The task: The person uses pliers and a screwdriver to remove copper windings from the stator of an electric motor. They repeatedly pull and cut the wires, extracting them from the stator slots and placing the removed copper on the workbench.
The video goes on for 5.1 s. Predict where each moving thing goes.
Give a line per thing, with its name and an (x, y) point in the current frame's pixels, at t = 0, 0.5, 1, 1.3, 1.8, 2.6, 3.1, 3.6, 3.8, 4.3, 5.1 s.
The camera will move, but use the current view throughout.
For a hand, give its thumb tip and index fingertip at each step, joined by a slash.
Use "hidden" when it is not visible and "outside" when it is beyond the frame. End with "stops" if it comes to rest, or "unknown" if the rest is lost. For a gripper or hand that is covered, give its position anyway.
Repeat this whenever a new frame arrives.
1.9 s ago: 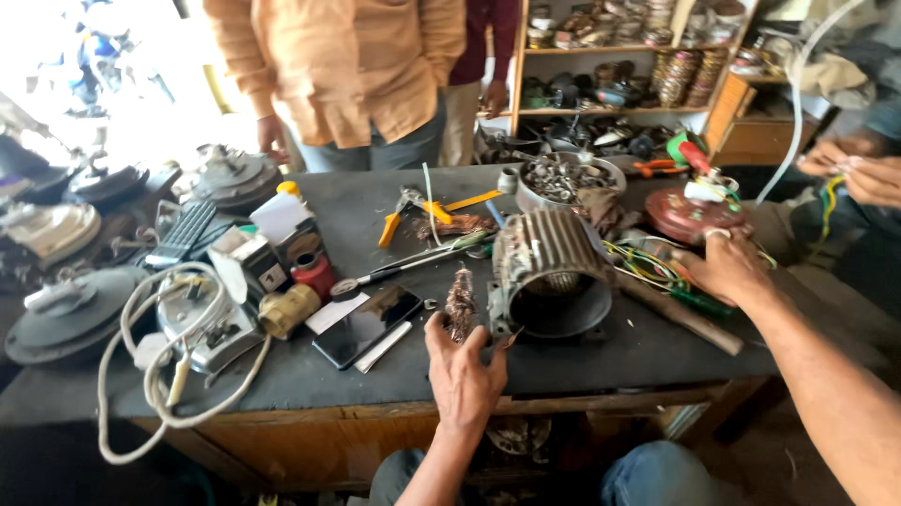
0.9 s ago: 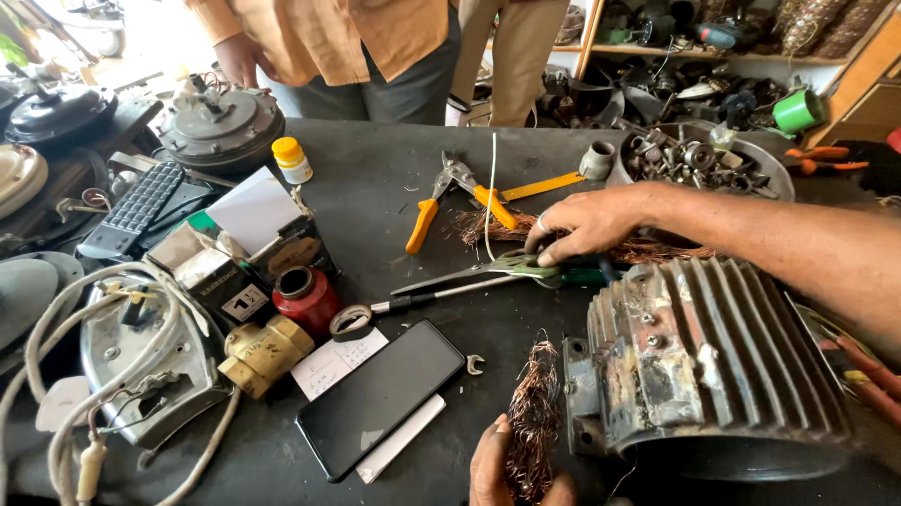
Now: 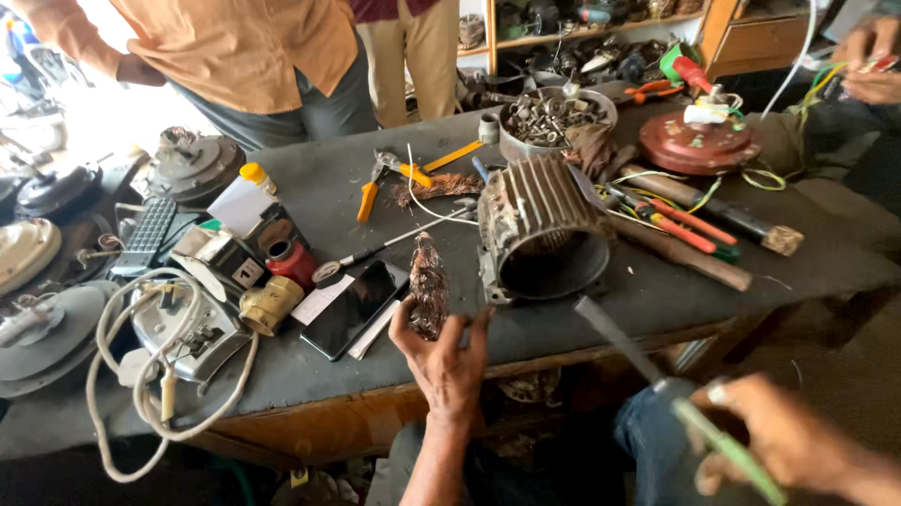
bundle of copper windings: (428, 285) (407, 301) (439, 189) stops
green-handled scissors: (683, 408) (560, 378) (621, 440) (705, 336) (688, 209) (699, 212) stops
finned motor stator housing: (543, 229) (543, 229) (543, 229) (543, 229) (545, 245) (544, 240) (552, 240) (559, 240) (552, 248) (550, 193) (538, 214)
left hand: (488, 318)/(464, 323) (469, 322)/(451, 331) (440, 154)/(419, 115) (552, 230)/(538, 161) (596, 258)/(605, 195) (589, 241)/(592, 180) (606, 241)/(591, 181) (589, 170)/(562, 140) (583, 181)/(574, 155) (537, 112)/(525, 116) (550, 138)/(557, 127)
right hand: (697, 469)/(690, 414) (541, 362)/(548, 355) (609, 454)/(627, 414) (683, 360)/(730, 317) (673, 248)/(685, 232) (540, 287)/(540, 246) (532, 340)/(535, 289) (646, 223)/(657, 201) (603, 208)/(607, 181) (572, 117)/(561, 90) (576, 167)/(583, 116)

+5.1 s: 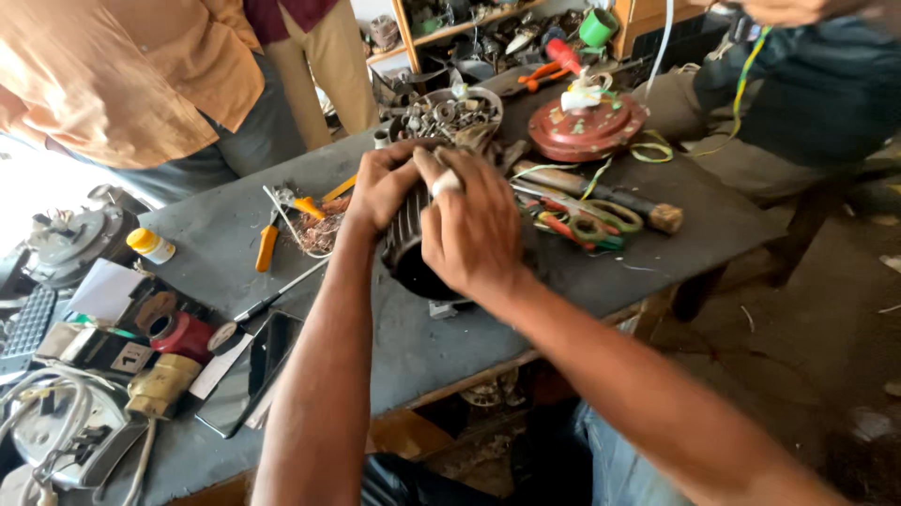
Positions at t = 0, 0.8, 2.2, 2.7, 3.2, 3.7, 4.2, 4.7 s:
finned motor stator housing: (436, 239) (403, 243) (381, 302) (391, 270) (417, 248) (463, 253) (466, 250) (471, 247)
wooden-handled hammer: (545, 262) (545, 262) (526, 248) (535, 240) (553, 247) (564, 266) (569, 263) (573, 260)
left hand: (427, 160)/(439, 145) (345, 218)/(326, 203) (418, 368)/(308, 301) (357, 308)/(347, 215) (422, 268)/(431, 176) (487, 267)/(511, 194) (538, 284)/(511, 215) (410, 178)/(399, 170)
right hand: (433, 199)/(421, 147) (536, 345)/(532, 312) (565, 289)/(571, 255) (574, 291)/(580, 257) (586, 289)/(592, 257) (590, 279)/(596, 254) (587, 278)/(595, 253) (593, 287)/(595, 258)

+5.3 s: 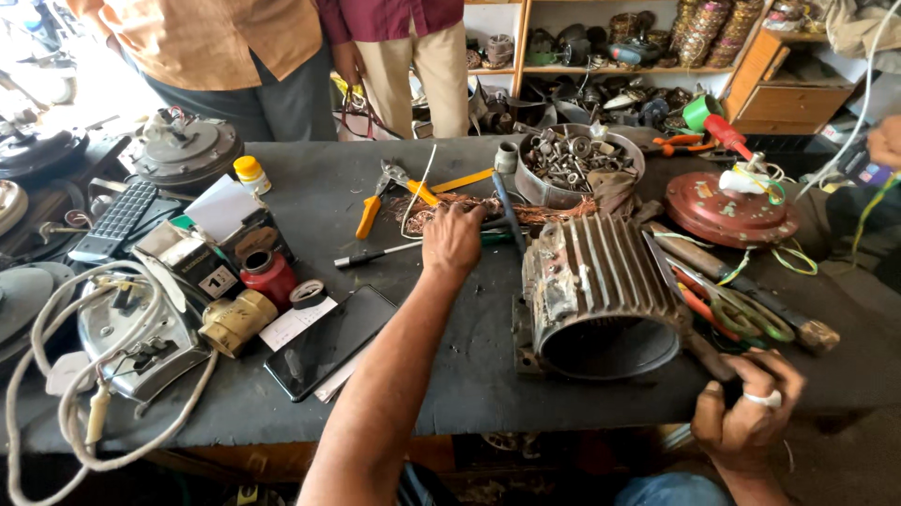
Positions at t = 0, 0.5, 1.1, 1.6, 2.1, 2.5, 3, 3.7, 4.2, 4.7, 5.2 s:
finned motor stator housing: (602, 298) (602, 298) (602, 298) (602, 298) (615, 323) (625, 330) (621, 330) (612, 329) stops
green-handled screwdriver: (490, 236) (511, 241) (494, 308) (671, 477) (684, 474) (669, 464) (663, 458) (660, 466) (647, 454) (670, 465) (660, 460)
left hand: (470, 228)/(484, 213) (494, 240)/(489, 232) (481, 354)/(463, 350) (604, 318)/(581, 297) (618, 244)/(586, 236) (682, 366)/(663, 258) (631, 349)/(670, 262) (659, 240)/(622, 224) (644, 236)/(616, 232) stops
right hand: (717, 384)/(730, 360) (719, 390)/(733, 363) (726, 423)/(741, 398) outside/(650, 454) (667, 479)/(661, 441) (666, 472)/(648, 434) (665, 471)/(651, 436) (660, 477)/(644, 442) (659, 473)/(635, 439) (668, 468)/(658, 434) (669, 471)/(646, 441)

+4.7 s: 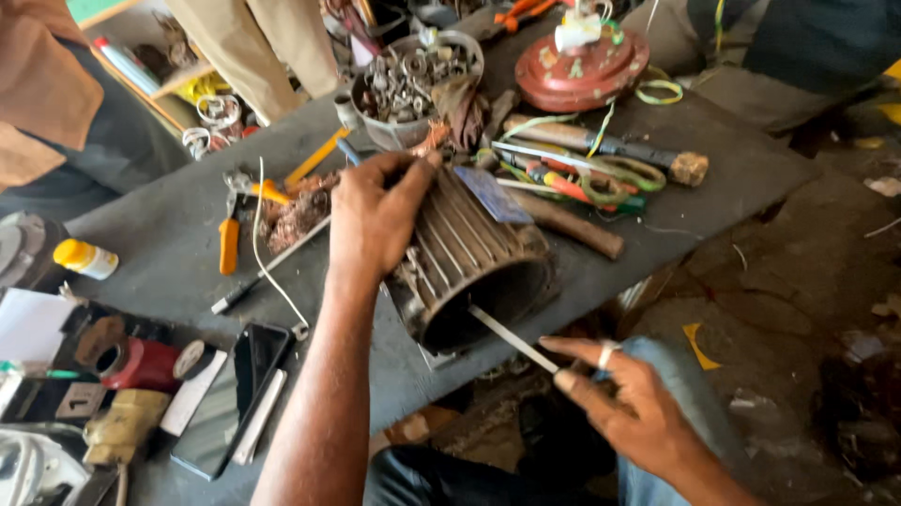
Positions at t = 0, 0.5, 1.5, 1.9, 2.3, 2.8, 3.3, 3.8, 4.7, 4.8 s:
finned motor stator housing: (467, 259) (466, 259) (469, 262) (469, 260) (472, 260) (474, 259) (470, 258) (471, 259) (493, 251) (493, 251)
green-handled screwdriver: (555, 370) (554, 363) (533, 378) (570, 371) (557, 367) (556, 360) (518, 346) (550, 359) (574, 351) (575, 353)
left hand: (429, 159)/(416, 160) (428, 161)/(419, 163) (428, 161)/(416, 163) (430, 154)/(417, 159) (431, 154)/(419, 157) (436, 154)/(421, 157) (434, 159)/(423, 163) (432, 160)/(424, 163) (456, 326)/(434, 322) (478, 348)/(467, 330)
right hand: (559, 371)/(542, 342) (568, 369)/(543, 348) (539, 395)/(532, 371) (559, 375)/(545, 340) (554, 378)/(540, 346) (558, 377)/(543, 345) (518, 356)/(504, 324) (549, 371)/(535, 340) (576, 365)/(561, 336) (577, 360)/(559, 327)

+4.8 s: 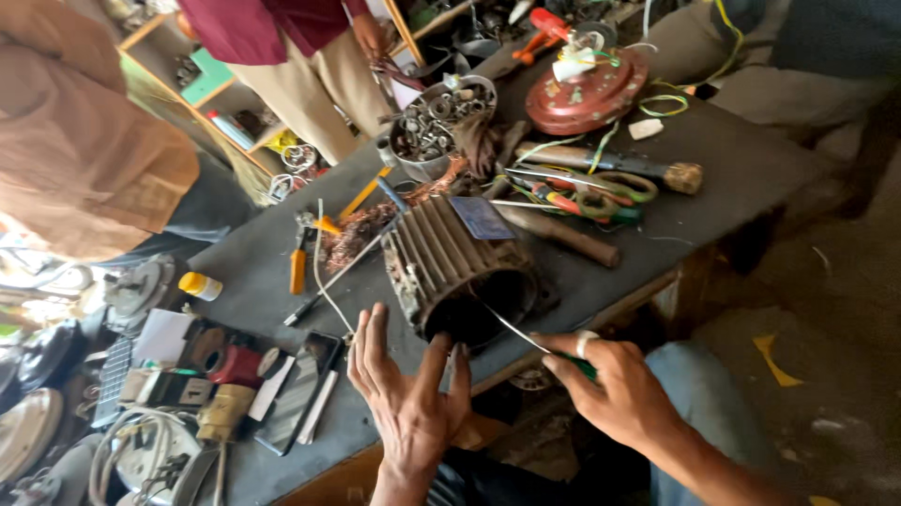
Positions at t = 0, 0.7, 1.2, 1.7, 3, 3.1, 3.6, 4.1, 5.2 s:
finned motor stator housing: (459, 267) (447, 269) (444, 268) (446, 269) (443, 269) (440, 269) (441, 272) (444, 273) (437, 265)
green-handled screwdriver: (550, 353) (541, 354) (543, 340) (513, 343) (554, 346) (546, 336) (544, 329) (541, 336) (553, 317)
left hand: (456, 349)/(442, 334) (473, 336)/(451, 311) (465, 325)/(451, 310) (470, 332)/(449, 310) (467, 324)/(457, 313) (466, 321)/(454, 311) (467, 323)/(457, 310) (467, 321)/(451, 308) (464, 313)/(451, 304)
right hand: (551, 358)/(538, 330) (540, 362)/(531, 341) (549, 353)/(537, 334) (515, 351)/(504, 347) (549, 352)/(540, 332) (546, 349)/(540, 333) (544, 336)/(543, 322) (545, 337)/(535, 344) (554, 334)/(552, 318)

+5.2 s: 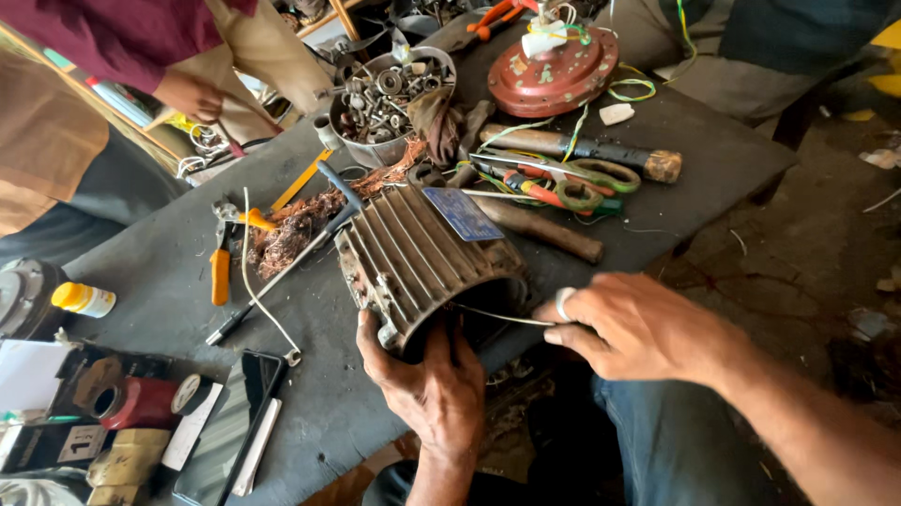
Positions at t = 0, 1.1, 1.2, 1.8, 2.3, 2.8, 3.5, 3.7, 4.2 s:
green-handled screwdriver: (553, 325) (543, 361) (556, 368) (550, 336) (540, 354) (504, 361) (566, 368) (554, 364) (550, 362)
left hand: (456, 322)/(441, 312) (461, 328)/(437, 314) (459, 325)/(444, 313) (458, 328)/(444, 318) (455, 331)/(449, 314) (458, 344)/(447, 327) (460, 327)/(442, 311) (461, 332)/(444, 306) (458, 324)/(443, 316)
right hand: (557, 344)/(550, 324) (532, 364)/(526, 352) (555, 374)/(550, 353) (539, 354)/(537, 330) (532, 354)/(519, 358) (507, 363)/(503, 364) (559, 378)/(561, 358) (550, 378)/(547, 348) (545, 376)/(537, 349)

